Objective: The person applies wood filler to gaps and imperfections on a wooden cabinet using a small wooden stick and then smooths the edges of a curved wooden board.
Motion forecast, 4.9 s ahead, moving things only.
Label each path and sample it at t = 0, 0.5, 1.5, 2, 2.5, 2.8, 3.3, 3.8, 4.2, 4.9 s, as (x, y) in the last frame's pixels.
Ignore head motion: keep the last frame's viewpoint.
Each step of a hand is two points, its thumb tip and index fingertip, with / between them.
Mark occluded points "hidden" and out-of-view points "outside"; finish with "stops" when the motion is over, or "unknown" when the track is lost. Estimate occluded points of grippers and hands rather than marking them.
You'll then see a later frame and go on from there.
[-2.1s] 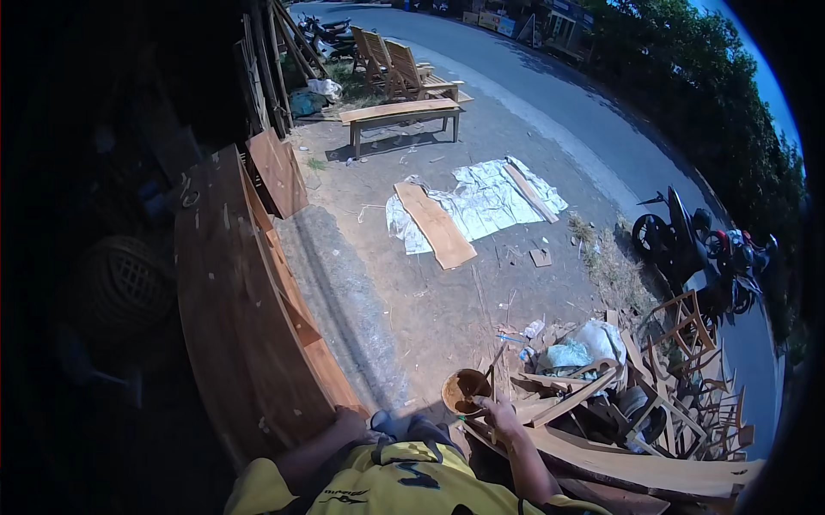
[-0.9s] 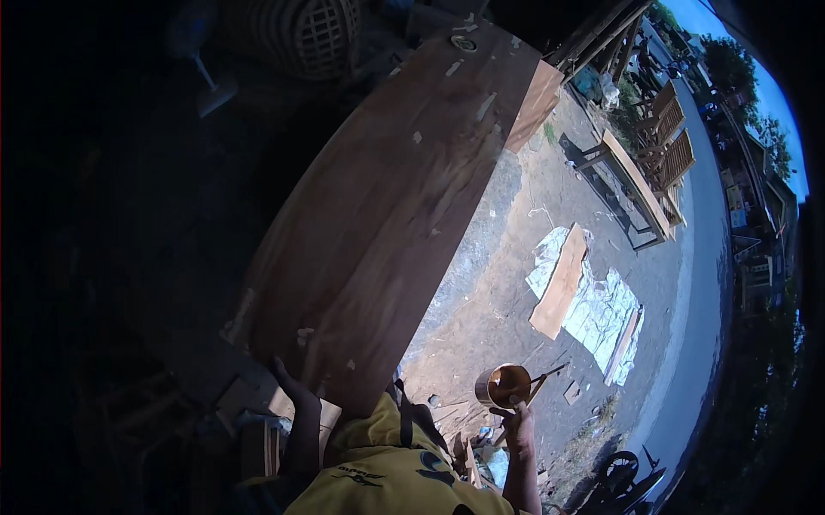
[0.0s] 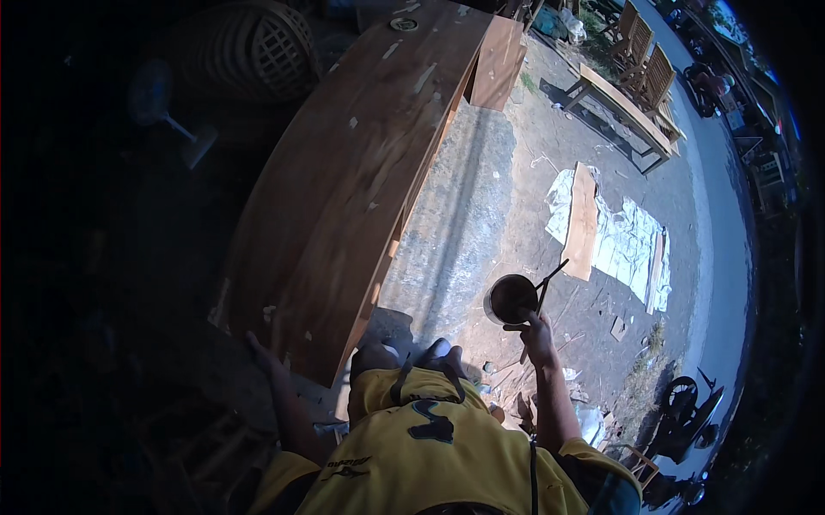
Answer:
can of wood filler: (512, 300) (536, 236) (570, 74) (502, 9) (466, 3) outside outside outside (409, 7) (409, 19)
flat wooden applicator stick: (534, 322) (560, 259) (587, 86) (520, 12) (485, 2) outside outside outside (414, 0) outside
thin wooden stirring stick: (544, 282) (568, 220) (587, 73) (511, 4) outside outside outside outside outside (397, 9)
left hand: (245, 332)/(248, 332) (242, 345)/(222, 350) (436, 64)/(416, 53) (432, 123)/(429, 146) (450, 122)/(449, 146) (453, 117)/(453, 141) (414, 88)/(416, 104) (397, 75)/(410, 104) (396, 77)/(416, 109) (437, 34)/(404, 38)
right hand: (524, 311)/(519, 304) (551, 247)/(541, 248) (579, 79)/(578, 84) (513, 13)/(510, 14) (479, 1)/(476, 7) outside outside outside (409, 4)/(402, 13) outside

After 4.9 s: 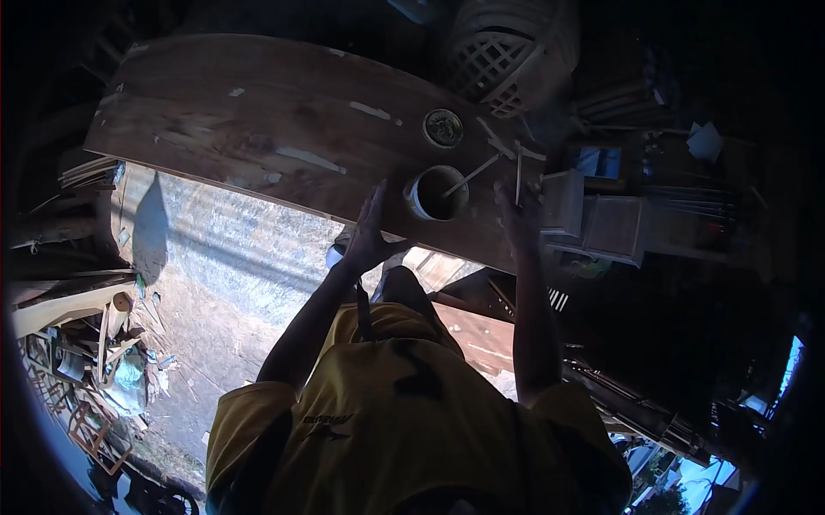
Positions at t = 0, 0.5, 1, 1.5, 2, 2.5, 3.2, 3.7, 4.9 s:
can of wood filler: (437, 193) (434, 237) (430, 305) (419, 317) (377, 348) (373, 354) (376, 362) (367, 350) (330, 346)
flat wooden applicator stick: (518, 180) (516, 230) (471, 330) (442, 346) (411, 366) (412, 373) (422, 386) (424, 383) (414, 201)
thin wooden stirring stick: (470, 176) (475, 241) (463, 312) (442, 331) (401, 349) (398, 355) (391, 369) (406, 366) (356, 341)
left hand: (409, 239)/(382, 181) (435, 263)/(416, 210) (434, 322)/(410, 282) (423, 334)/(399, 294) (371, 363)/(366, 317) (362, 367)/(369, 327) (369, 376)/(374, 337) (363, 365)/(361, 322) (341, 360)/(311, 316)
right hand: (495, 185)/(498, 180) (491, 243)/(487, 237) (480, 318)/(477, 314) (453, 343)/(448, 335) (424, 368)/(421, 353) (407, 365)/(410, 362) (405, 382)/(408, 377) (431, 381)/(430, 370) (345, 351)/(344, 341)

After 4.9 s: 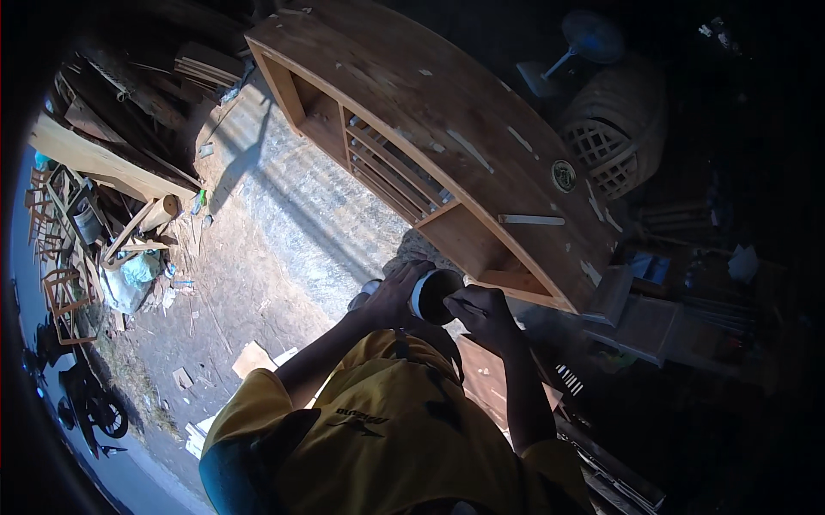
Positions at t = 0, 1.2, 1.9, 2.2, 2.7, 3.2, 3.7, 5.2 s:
can of wood filler: (437, 296) (433, 313) (473, 330) (466, 342) (471, 349) (450, 319) (418, 298) (531, 305)
flat wooden applicator stick: (532, 220) (532, 220) (532, 220) (532, 220) (532, 220) (532, 220) (523, 219) (469, 392)
thin wooden stirring stick: (458, 304) (458, 329) (491, 361) (497, 363) (507, 365) (487, 333) (453, 285) (568, 306)
left hand: (430, 320)/(431, 263) (432, 340)/(443, 297) (452, 356)/(481, 325) (449, 361)/(475, 317) (451, 365)/(484, 319) (440, 345)/(453, 295) (426, 326)/(410, 277) (496, 327)/(539, 272)
right hand: (450, 305)/(451, 297) (440, 326)/(440, 328) (466, 345)/(462, 352) (481, 347)/(482, 345) (491, 350)/(491, 343) (505, 348)/(512, 320) (526, 224)/(524, 208) (452, 410)/(462, 394)

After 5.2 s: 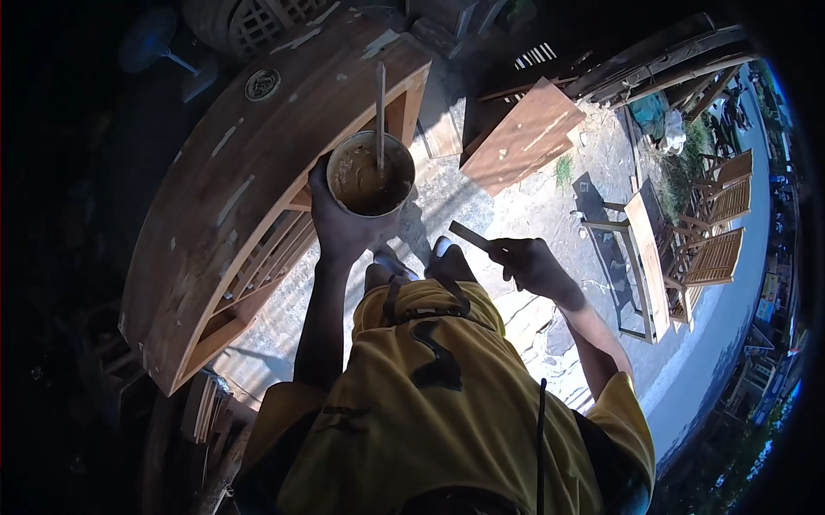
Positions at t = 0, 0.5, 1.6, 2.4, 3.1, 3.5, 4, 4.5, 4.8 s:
can of wood filler: (370, 175) (523, 184) (478, 191) (429, 188) stops
flat wooden applicator stick: (482, 242) (550, 228) (547, 235) (451, 200) (440, 190) (444, 197) (408, 181) (390, 163) (397, 162)
thin wooden stirring stick: (380, 118) (551, 155) (484, 164) (434, 177) (430, 179) stops
left hand: (403, 207)/(337, 155) (501, 210)/(473, 151) (479, 227)/(452, 182) (435, 202)/(423, 183) (428, 200)/(421, 181) (410, 183)/(404, 175) (359, 170)/(355, 156) stops
right hand: (502, 262)/(487, 244) (574, 237)/(559, 208) (557, 258)/(550, 240) (460, 206)/(457, 200) (435, 194)/(436, 194) (449, 200)/(446, 197) (410, 183)/(406, 179) (390, 164)/(393, 159) (396, 164)/(400, 158)

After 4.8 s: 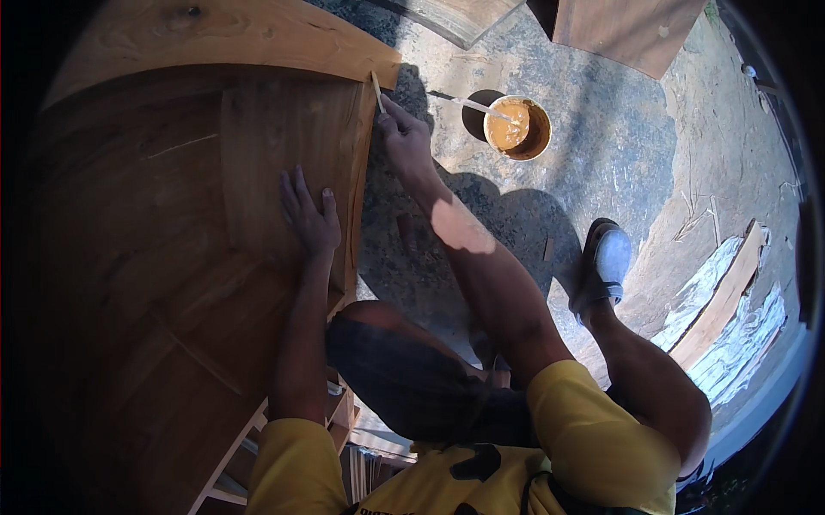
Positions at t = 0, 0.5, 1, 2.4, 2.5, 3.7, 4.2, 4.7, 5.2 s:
flat wooden applicator stick: (383, 112) (379, 119) (378, 137) (395, 101) (400, 99) (402, 119) (390, 120) (411, 106) (563, 138)
right hand: (385, 120)/(385, 99) (382, 127)/(381, 110) (377, 136)/(380, 116) (393, 105)/(395, 91) (393, 103)/(396, 89) (393, 106)/(394, 94) (390, 103)/(390, 94) (411, 95)/(407, 87) (561, 137)/(557, 138)

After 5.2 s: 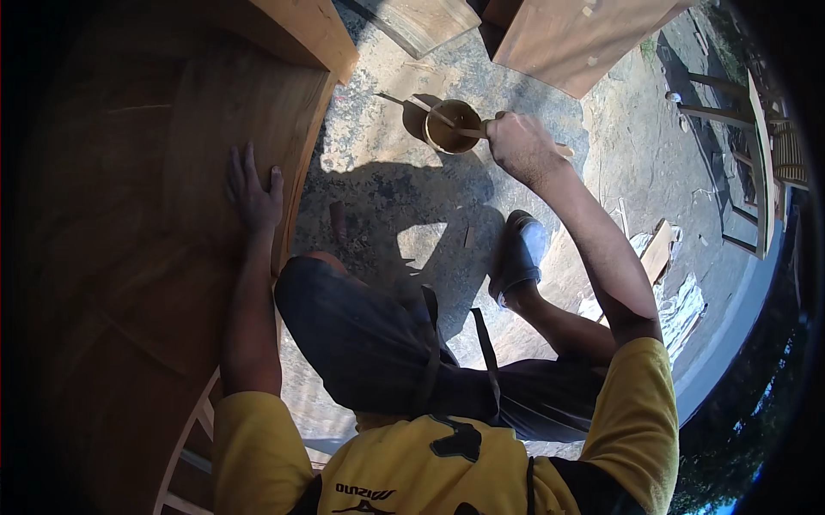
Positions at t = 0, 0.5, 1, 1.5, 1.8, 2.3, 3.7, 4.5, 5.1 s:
flat wooden applicator stick: (496, 138) (474, 139) (481, 135) (482, 139) (472, 120) (346, 123) (335, 124) (332, 117) (344, 121)
right hand: (495, 136)/(491, 138) (473, 140)/(472, 137) (475, 139)/(471, 138) (499, 137)/(490, 133) (483, 121)/(471, 120) (351, 116)/(344, 105) (334, 127)/(338, 112) (335, 122)/(337, 105) (343, 118)/(340, 107)

